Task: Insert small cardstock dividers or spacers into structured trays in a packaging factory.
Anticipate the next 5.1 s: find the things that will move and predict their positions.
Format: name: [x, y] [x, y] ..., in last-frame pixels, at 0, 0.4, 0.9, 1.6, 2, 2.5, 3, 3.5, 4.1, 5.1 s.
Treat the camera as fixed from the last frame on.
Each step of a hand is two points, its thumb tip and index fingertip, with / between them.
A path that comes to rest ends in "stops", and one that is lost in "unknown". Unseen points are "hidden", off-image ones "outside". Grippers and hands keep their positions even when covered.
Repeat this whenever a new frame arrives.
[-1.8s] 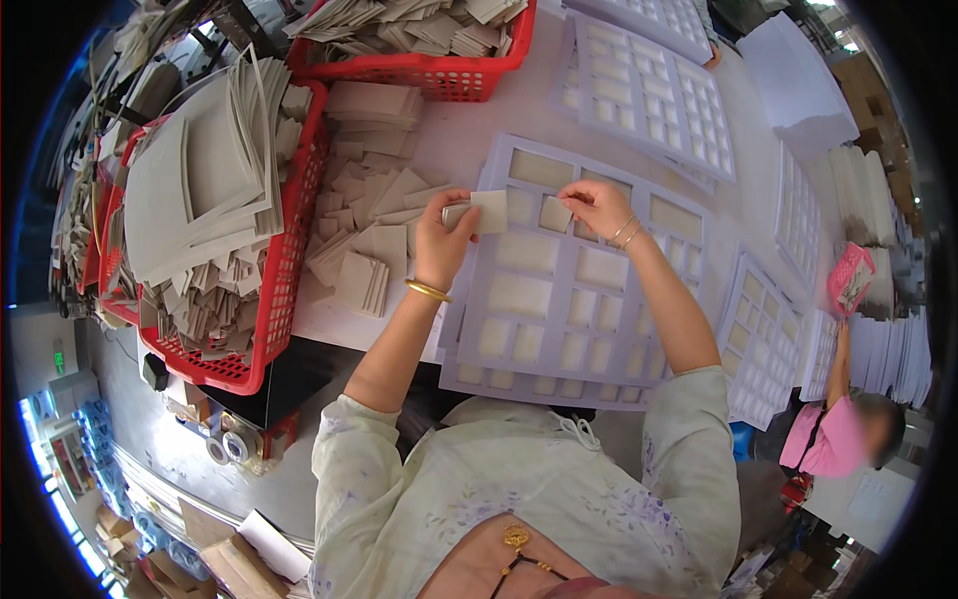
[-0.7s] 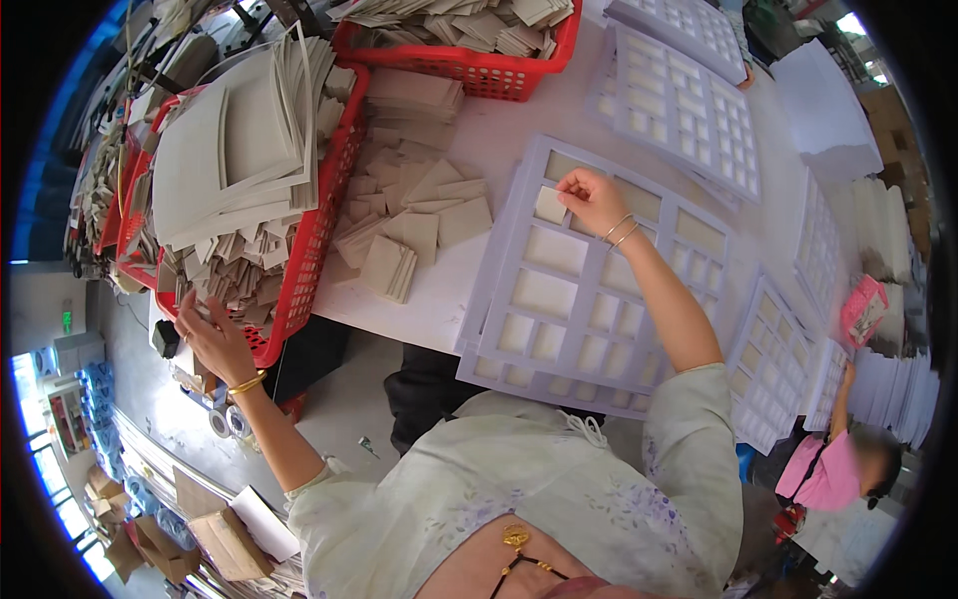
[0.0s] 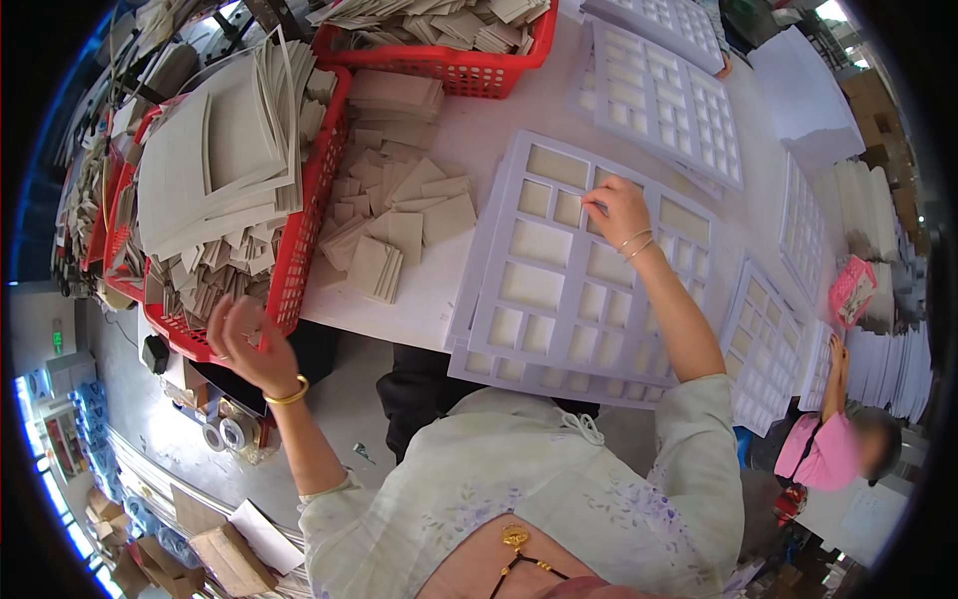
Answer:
rectangular cardstock piece: hidden hidden hidden [361, 268] [362, 271] [513, 250] [544, 245] stops
rectangular cardstock piece: hidden hidden hidden hidden [393, 246] [594, 210] [605, 272] [532, 288] [529, 285] hidden
left hand: [257, 306]/[241, 297] [348, 304]/[346, 292] [361, 308]/[356, 298] [382, 282]/[348, 269] [382, 286]/[348, 276] [493, 268]/[502, 240] [521, 256]/[541, 237] [474, 266]/[482, 249] [495, 310]/[510, 295] [401, 284]/[400, 278]
right hand: [588, 206]/[589, 206] [590, 213]/[581, 208] [585, 205]/[571, 197] [401, 248]/[399, 236] [410, 239]/[416, 227] [617, 217]/[621, 196] [628, 284]/[633, 266] [561, 290]/[560, 278] [555, 286]/[560, 275] [376, 191]/[384, 187]

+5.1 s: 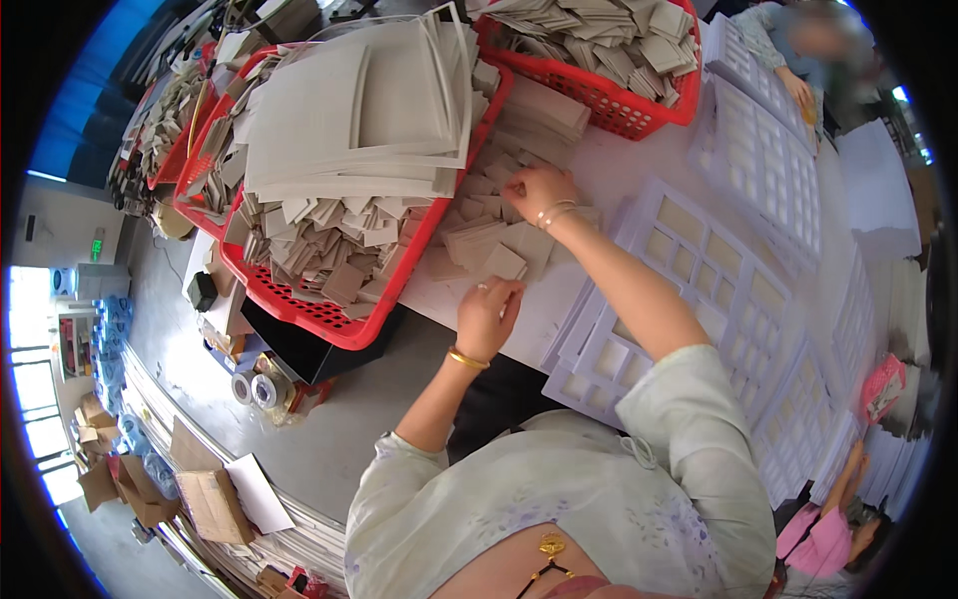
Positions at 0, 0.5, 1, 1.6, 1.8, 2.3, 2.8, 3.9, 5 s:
lavender compartment tray: [693, 311] [693, 311] [693, 311] [693, 311] [693, 311] [693, 311] [693, 311] [693, 311] [716, 340]
small cardstock piece: hidden hidden [596, 345] [631, 350] [641, 347] [610, 363] [599, 356] [598, 352] [586, 351]
small cardstock piece: hidden hidden [600, 344] [632, 349] [646, 338] [631, 361] [623, 367] [619, 366] [612, 364]
left hand: [515, 294]/[518, 288] [495, 305]/[496, 298] [579, 358]/[595, 326] [618, 359]/[629, 331] [620, 366]/[637, 340] [608, 352]/[616, 357] [597, 345]/[607, 338] [579, 366]/[600, 359] [559, 372]/[578, 320]
right hand: [506, 197]/[513, 195] [512, 166]/[528, 163] [603, 341]/[613, 337] [647, 363]/[658, 360] [654, 361]/[666, 361] [648, 370]/[653, 369] [639, 361]/[640, 353] [636, 381]/[634, 364] [759, 443]/[758, 426]

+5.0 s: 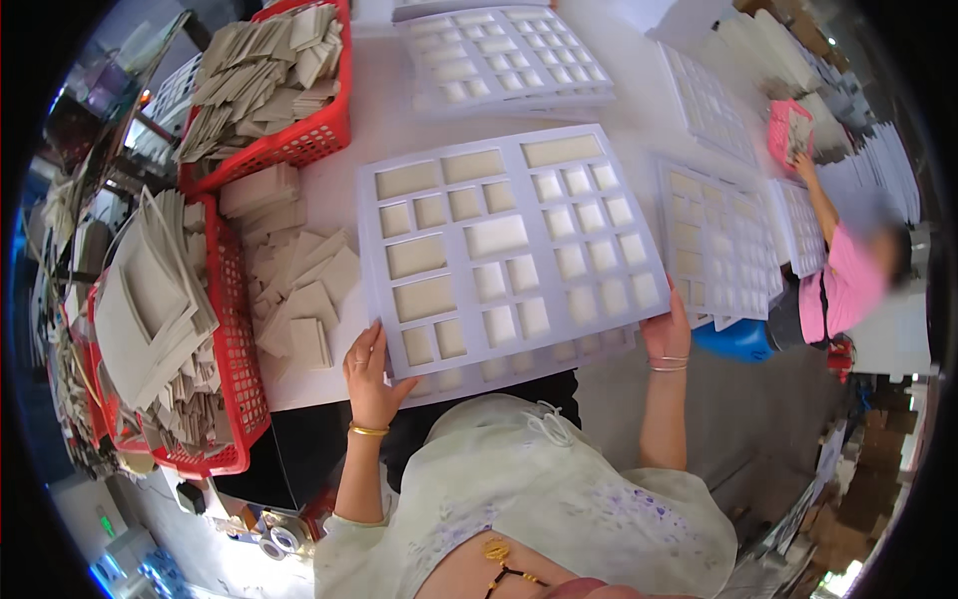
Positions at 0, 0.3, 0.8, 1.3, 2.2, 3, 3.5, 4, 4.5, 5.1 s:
lavender compartment tray: [512, 247] [575, 219] [720, 254] [708, 235] stops
rectangular cardstock piece: hidden hidden hidden hidden hidden [288, 70] [519, 141] [548, 162] [471, 165] [452, 171]
left hand: [414, 378]/[384, 329] [416, 378]/[383, 329] [409, 372]/[384, 328] [413, 374]/[386, 330] [421, 375]/[401, 333] [423, 377]/[402, 336] [412, 374]/[392, 333] stops
right hand: [673, 288]/[660, 273] [730, 280]/[716, 268] [810, 296]/[804, 302] [672, 145]/[674, 139] [327, 72]/[345, 69] [314, 56]/[315, 50] [549, 142]/[551, 122] [567, 160]/[571, 145] [496, 157]/[496, 146] [488, 172]/[491, 172]

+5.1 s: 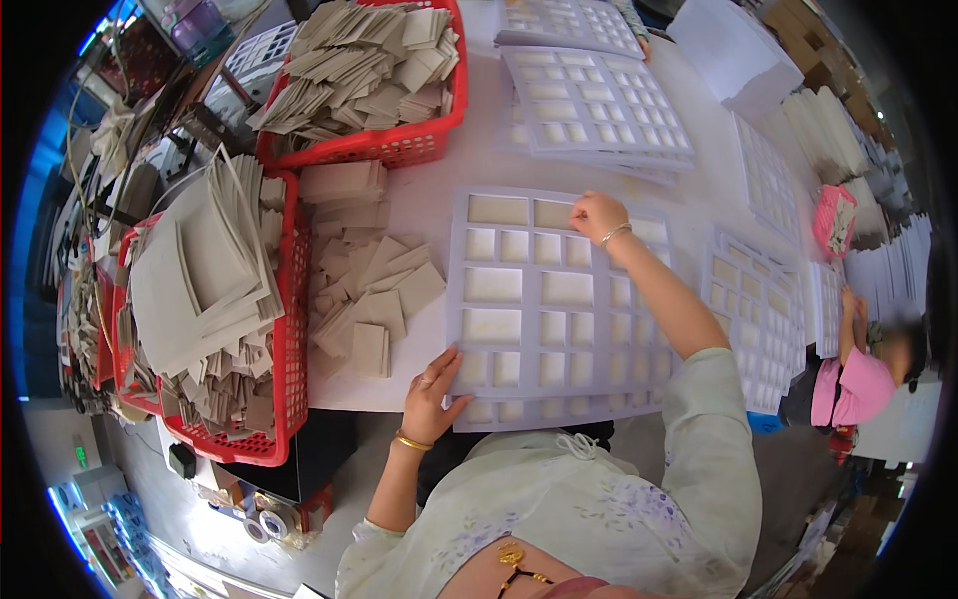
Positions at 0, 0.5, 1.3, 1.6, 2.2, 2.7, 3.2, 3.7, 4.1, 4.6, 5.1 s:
left hand: [468, 398]/[460, 356] [470, 399]/[463, 357] [460, 405]/[453, 362] [457, 405]/[451, 362] [458, 404]/[452, 361] [460, 322]/[468, 299] [521, 237]/[529, 222] [522, 241]/[534, 231] [521, 240]/[534, 230] [524, 239]/[533, 232] [512, 260]/[524, 234]
right hand: [575, 219]/[578, 219] [587, 196]/[584, 195] [549, 213]/[537, 225] [538, 216]/[538, 223] [540, 205]/[540, 207] [580, 234]/[583, 240] [568, 235]/[574, 239] [578, 234]/[571, 231] [577, 238]/[570, 232] [567, 242]/[562, 234] [505, 202]/[504, 187]

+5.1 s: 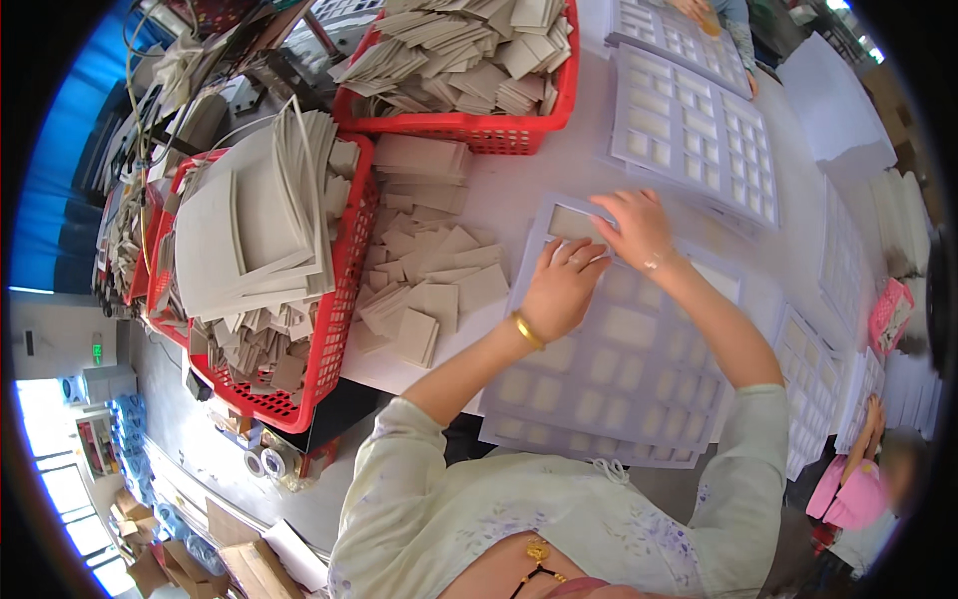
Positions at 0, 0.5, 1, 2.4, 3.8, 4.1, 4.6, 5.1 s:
long cardstock strip: hidden [420, 152] [659, 215] [713, 279] [720, 284] stops
rectangular cardstock piece: hidden hidden hidden hidden [452, 305] [563, 300] stops
rectangular cardstock piece: hidden hidden hidden hidden [399, 303] [430, 312] [529, 339] [552, 344]
left hand: [589, 284]/[608, 261] [470, 352]/[479, 331] [490, 355]/[495, 325] [492, 378]/[497, 344] [427, 336]/[409, 320] [435, 326]/[426, 314] [508, 331]/[514, 317] [536, 323]/[538, 317]
right hand: [597, 219]/[599, 203] [450, 166]/[451, 149] [680, 256]/[691, 228] [726, 296]/[724, 295] [471, 302]/[464, 293] [585, 296]/[578, 279] [583, 301]/[584, 285] [602, 327]/[610, 321]

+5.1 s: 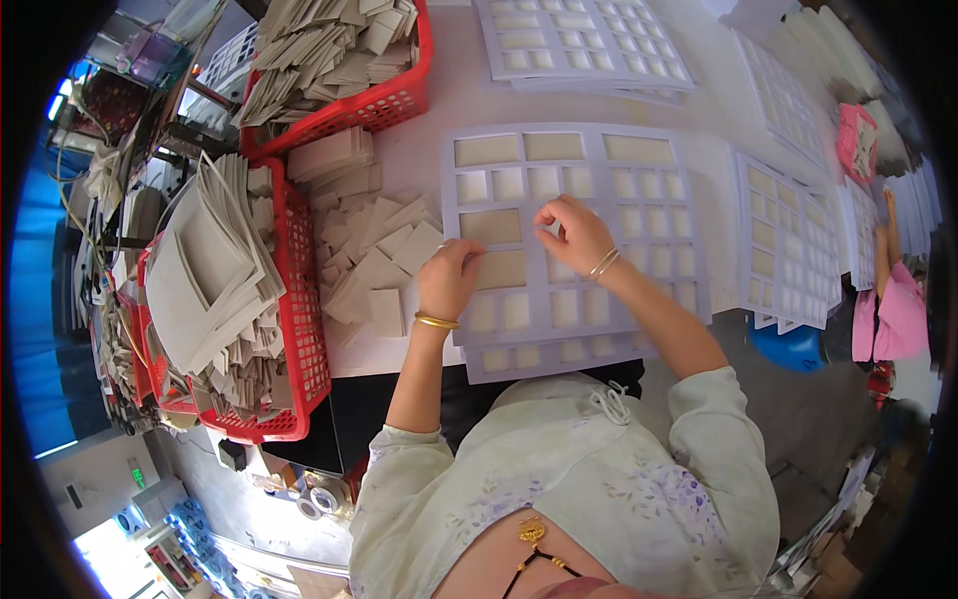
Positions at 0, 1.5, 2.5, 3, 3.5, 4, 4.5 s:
small square cardstock piece: hidden hidden hidden hidden [385, 317] [528, 187] [510, 181]
small cardstock piece: hidden hidden hidden hidden hidden [220, 386] [422, 226]
left hand: [477, 257]/[477, 251] [451, 310]/[458, 290] [291, 384]/[281, 381] [275, 378]/[263, 376] [258, 378]/[258, 379] [222, 401]/[217, 399] [405, 237]/[401, 232]
right hand: [539, 234]/[544, 225] [523, 288]/[526, 283] [290, 360]/[288, 358] [263, 366]/[258, 359] [398, 312]/[385, 302] [537, 186]/[539, 175] [520, 174]/[523, 169]

